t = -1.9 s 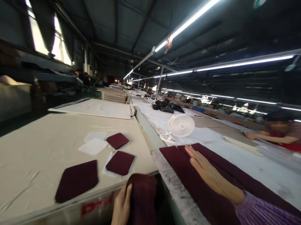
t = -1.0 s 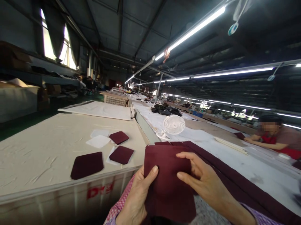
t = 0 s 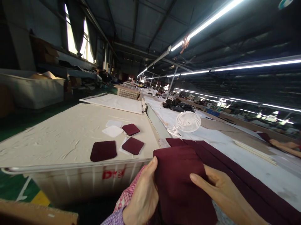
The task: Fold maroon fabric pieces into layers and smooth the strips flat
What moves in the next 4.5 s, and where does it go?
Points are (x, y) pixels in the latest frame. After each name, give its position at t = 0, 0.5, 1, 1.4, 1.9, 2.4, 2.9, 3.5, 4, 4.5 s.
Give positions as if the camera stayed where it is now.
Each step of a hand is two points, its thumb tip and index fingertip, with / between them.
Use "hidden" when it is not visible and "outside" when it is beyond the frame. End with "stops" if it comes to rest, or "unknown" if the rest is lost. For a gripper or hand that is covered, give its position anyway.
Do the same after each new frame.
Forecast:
stack of maroon fabric pieces: (182, 186) (182, 185) (182, 190) (185, 191) (186, 192) (185, 193) (181, 192) (180, 193) (178, 189) (179, 190)
left hand: (157, 157)/(168, 152) (166, 165)/(169, 155) (171, 172)/(172, 160) (173, 172)/(175, 161) (159, 162)/(170, 156) (176, 174)/(177, 165) (173, 173)/(174, 166) (172, 173)/(174, 166) (162, 164)/(165, 157) (154, 158)/(163, 156)
right hand: (188, 178)/(180, 168) (189, 176)/(181, 169) (194, 174)/(191, 159) (192, 176)/(186, 163) (192, 173)/(186, 160) (194, 171)/(193, 161) (196, 173)/(192, 161) (193, 175)/(190, 164) (186, 178)/(178, 168) (185, 181)/(177, 173)

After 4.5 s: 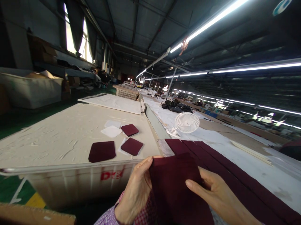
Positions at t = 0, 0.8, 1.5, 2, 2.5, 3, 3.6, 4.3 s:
stack of maroon fabric pieces: (179, 190) (181, 190) (219, 141) (204, 131) (217, 168) (210, 189) (216, 199) (215, 199)
left hand: (154, 158)/(162, 157) (167, 168)/(166, 161) (167, 167)/(168, 163) outside (181, 173)/(186, 173) (176, 166)/(182, 162) (193, 178)/(204, 178) (194, 180)/(206, 180)
right hand: (185, 181)/(177, 173) (185, 173)/(184, 160) (226, 129)/(224, 129) (210, 118)/(211, 123) (219, 147)/(216, 151) (208, 170)/(217, 177) (210, 172)/(209, 168) (211, 173)/(210, 168)

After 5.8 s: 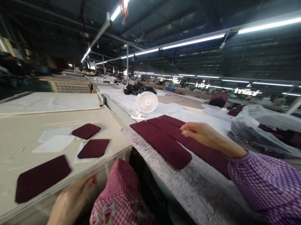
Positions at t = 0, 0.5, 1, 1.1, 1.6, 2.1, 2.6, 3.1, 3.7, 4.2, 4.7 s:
left hand: (98, 179)/(104, 174) (156, 149)/(160, 147) (162, 151)/(164, 150) (161, 151)/(163, 150) (161, 151)/(163, 151) (161, 151)/(163, 150) (161, 151)/(164, 152) (160, 153)/(163, 151) (160, 154)/(163, 151) stops
right hand: (184, 132)/(181, 132) (175, 142)/(170, 137) (171, 142)/(167, 136) (171, 142)/(167, 136) (174, 140)/(182, 140) (175, 142)/(181, 139) (169, 134)/(172, 137) (173, 141)/(181, 143) (173, 141)/(181, 142) (173, 141)/(180, 143) (177, 138)/(178, 136)

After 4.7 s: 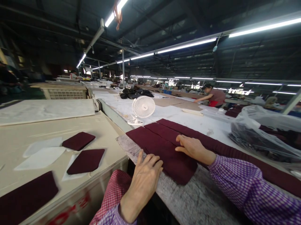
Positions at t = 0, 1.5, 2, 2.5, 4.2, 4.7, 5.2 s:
stack of maroon fabric pieces: (176, 164) (185, 191) stops
stack of maroon fabric pieces: (27, 198) (27, 198) (32, 196) (42, 192) (157, 216) outside (151, 224)
left hand: (162, 166)/(165, 163) (7, 195)/outside unknown

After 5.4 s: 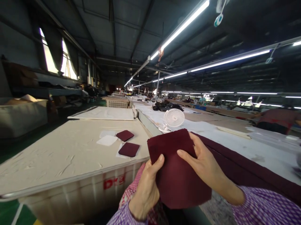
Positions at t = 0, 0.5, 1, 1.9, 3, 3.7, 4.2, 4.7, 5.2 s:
stack of maroon fabric pieces: (178, 169) (173, 170) (169, 170) (167, 168) (171, 168) (173, 173) (172, 174) (171, 176) (171, 173)
left hand: (165, 155)/(168, 148) (161, 155)/(164, 148) (157, 156)/(160, 149) (156, 156)/(160, 150) (160, 157)/(163, 148) (163, 160)/(164, 150) (163, 160)/(164, 152) (163, 163)/(165, 153) (161, 158)/(163, 152)
right hand: (178, 148)/(181, 131) (183, 152)/(181, 143) (183, 154)/(179, 145) (179, 156)/(175, 150) (176, 155)/(174, 143) (175, 157)/(170, 148) (176, 155)/(176, 148) (181, 150)/(177, 139) (172, 161)/(167, 157)

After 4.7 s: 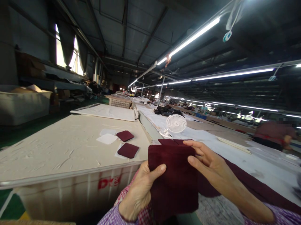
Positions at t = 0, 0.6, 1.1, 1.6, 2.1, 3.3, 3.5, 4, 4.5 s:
stack of maroon fabric pieces: (173, 181) (172, 179) (174, 185) (176, 188) (180, 184) (170, 174) (169, 173) (169, 182) (165, 182)
left hand: (168, 167)/(170, 157) (166, 162)/(167, 156) (154, 152)/(161, 152) (153, 154)/(155, 155) (160, 160)/(165, 152) (143, 146)/(154, 143) (156, 156)/(157, 147) (158, 161)/(159, 153) (155, 162)/(157, 153)
right hand: (187, 156)/(183, 145) (176, 166)/(171, 162) (176, 171)/(169, 162) (177, 173)/(169, 166) (179, 165)/(173, 167) (173, 151)/(175, 136) (175, 148)/(175, 132) (173, 156)/(171, 140) (172, 160)/(170, 143)

